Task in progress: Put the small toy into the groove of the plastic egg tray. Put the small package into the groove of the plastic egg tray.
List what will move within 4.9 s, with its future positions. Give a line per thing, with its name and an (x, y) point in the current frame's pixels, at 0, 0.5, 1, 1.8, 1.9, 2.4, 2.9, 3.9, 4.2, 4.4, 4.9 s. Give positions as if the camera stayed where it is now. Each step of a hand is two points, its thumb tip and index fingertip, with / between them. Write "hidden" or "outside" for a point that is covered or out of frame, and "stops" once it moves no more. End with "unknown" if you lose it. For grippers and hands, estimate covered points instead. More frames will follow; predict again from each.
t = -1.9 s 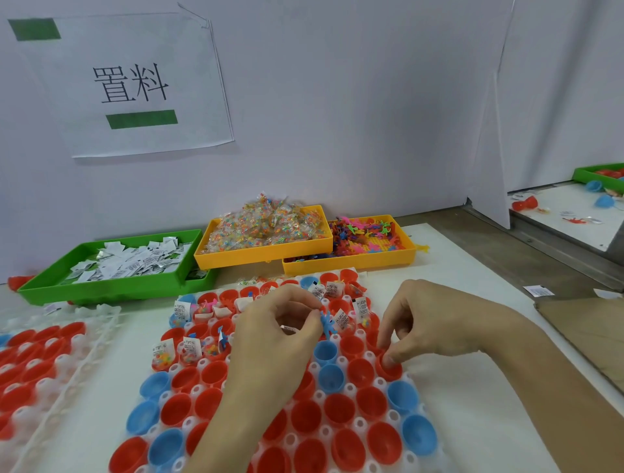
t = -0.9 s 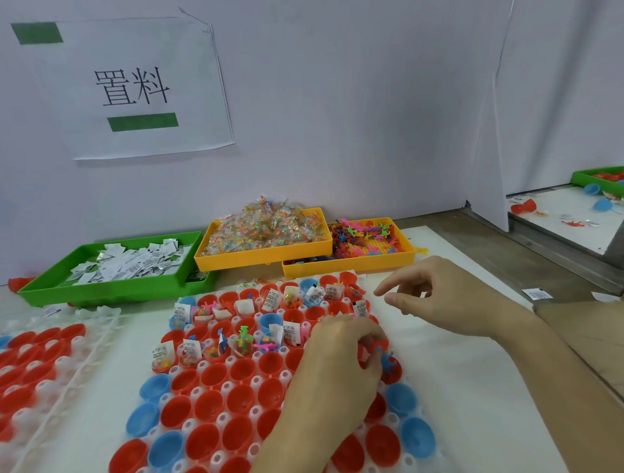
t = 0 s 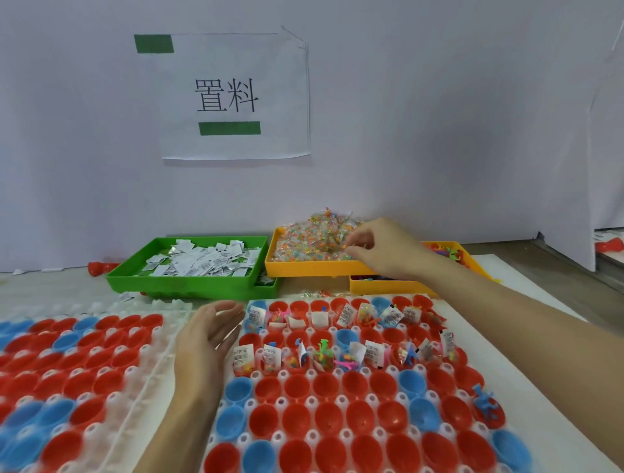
small clear packet of colorful beads: hidden hidden (349, 229) (503, 392) (501, 398) (494, 405) (495, 407) (491, 408) (489, 412) hidden hidden
right hand: (344, 246)/(342, 248) (312, 253)/(323, 248) (349, 229)/(350, 230) (489, 377)/(484, 378) (487, 384)/(481, 383) (477, 396)/(480, 397) (481, 397)/(492, 403) (472, 396)/(485, 401) (471, 403)/(477, 404) (477, 409)/(484, 406) (476, 408)/(486, 407)

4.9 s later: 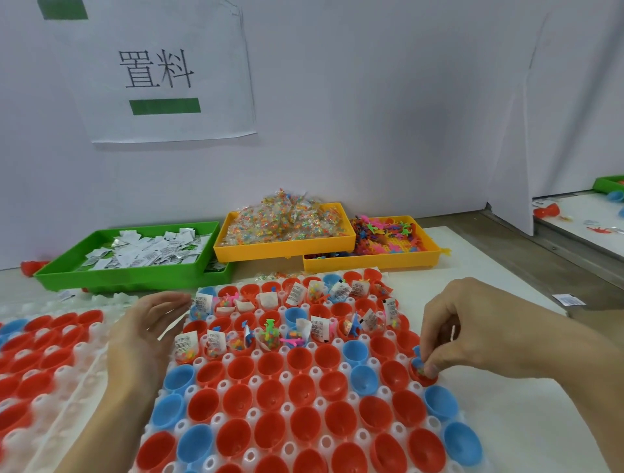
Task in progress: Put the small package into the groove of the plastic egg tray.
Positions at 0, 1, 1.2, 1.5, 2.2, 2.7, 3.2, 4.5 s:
small white paper packet: hidden hidden hidden hidden hidden (260, 226) (380, 283) (429, 351)
left hand: (155, 302)/(184, 292) (162, 236)/(171, 230) (181, 251)/(177, 247) (174, 249)/(173, 254) (172, 236)/(165, 245) (246, 219)/(256, 245) (372, 269)/(375, 300) (417, 374)/(428, 364)
right hand: (411, 368)/(417, 367) (422, 322)/(407, 322) (422, 287)/(409, 291) (428, 290)/(417, 298) (404, 289)/(404, 299) (395, 274)/(380, 273) (381, 282)/(374, 283) (419, 341)/(419, 343)

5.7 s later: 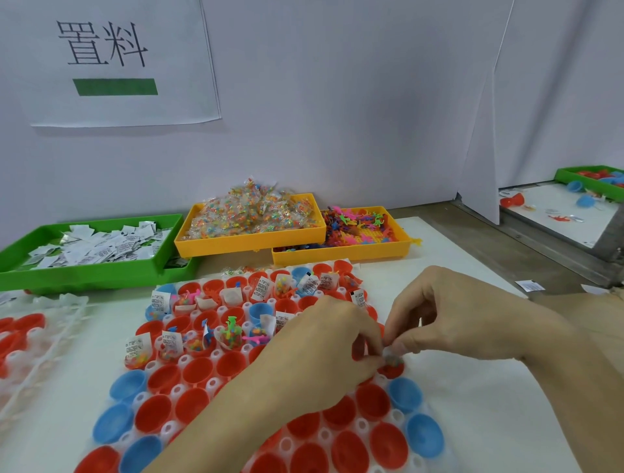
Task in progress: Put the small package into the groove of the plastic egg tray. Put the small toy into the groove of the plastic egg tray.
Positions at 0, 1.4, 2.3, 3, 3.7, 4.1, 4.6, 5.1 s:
small pink plastic toy: hidden hidden hidden (346, 215) (359, 342) (355, 363) (359, 365) (359, 359)
left hand: (391, 355)/(390, 354) (344, 268)/(327, 300) (123, 296)/(152, 288) stops
right hand: (382, 352)/(377, 349) (381, 285)/(374, 289) (357, 214)/(353, 213) (349, 214)/(350, 216) (342, 328)/(335, 333) (342, 353)/(340, 360) (344, 351)/(340, 362) (338, 287)/(330, 293)

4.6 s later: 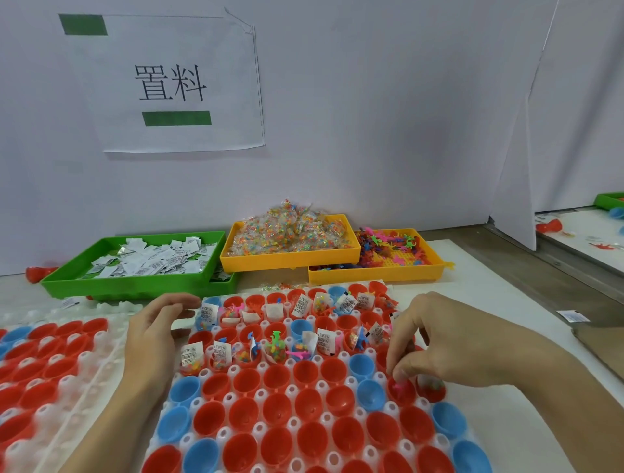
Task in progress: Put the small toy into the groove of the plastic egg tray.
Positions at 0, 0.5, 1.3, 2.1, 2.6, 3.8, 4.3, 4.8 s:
small clear packet of colorful beads: hidden hidden hidden (355, 236) (408, 360) (403, 390) hidden hidden
left hand: (177, 307)/(201, 303) (175, 308)/(200, 303) (177, 307)/(199, 300) (174, 306)/(198, 301) (175, 307)/(202, 302) (175, 307)/(201, 301) (175, 307)/(201, 302) (176, 281)/(191, 273)
right hand: (385, 372)/(383, 382) (379, 308)/(372, 314) (329, 237)/(332, 233) (357, 230)/(352, 228) (394, 353)/(390, 353) (385, 380)/(384, 391) unknown

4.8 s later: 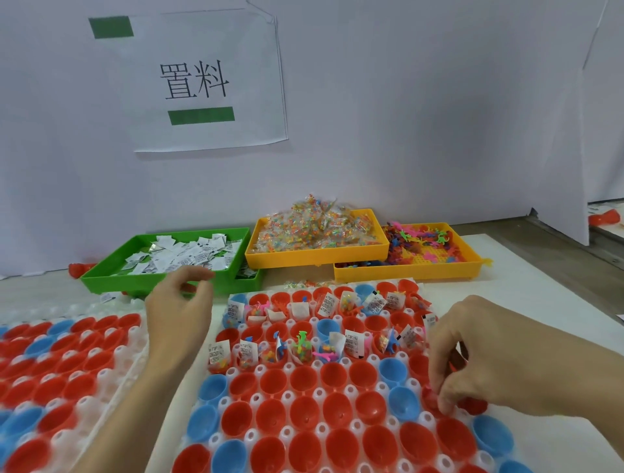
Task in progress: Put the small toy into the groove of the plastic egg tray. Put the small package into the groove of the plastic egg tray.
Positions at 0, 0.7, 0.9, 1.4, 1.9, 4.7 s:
small white printed paper packet: hidden hidden hidden (233, 231) (396, 288) (433, 392)
left hand: (202, 279)/(217, 270) (213, 254)/(217, 258) (213, 245)/(217, 249) (230, 210)/(233, 215) (405, 268)/(400, 281) (449, 371)/(434, 375)
right hand: (396, 427)/(408, 430) (420, 344)/(420, 345) (420, 327)/(419, 332) (423, 286)/(422, 291) (403, 299)/(392, 288) (427, 367)/(421, 379)

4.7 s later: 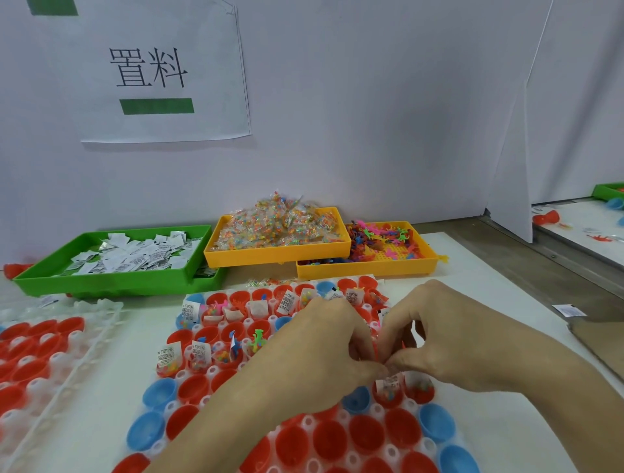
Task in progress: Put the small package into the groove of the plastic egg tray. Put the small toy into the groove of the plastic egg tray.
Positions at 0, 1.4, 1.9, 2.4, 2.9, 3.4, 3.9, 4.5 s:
left hand: (397, 363)/(385, 368) (381, 357)/(386, 366) unknown
right hand: (378, 361)/(370, 372) (385, 340)/(379, 351) (386, 364)/(382, 373) (384, 350)/(383, 361) (431, 265)/(413, 262) (416, 251)/(409, 255) (378, 252)/(381, 253) (342, 261)/(344, 225)

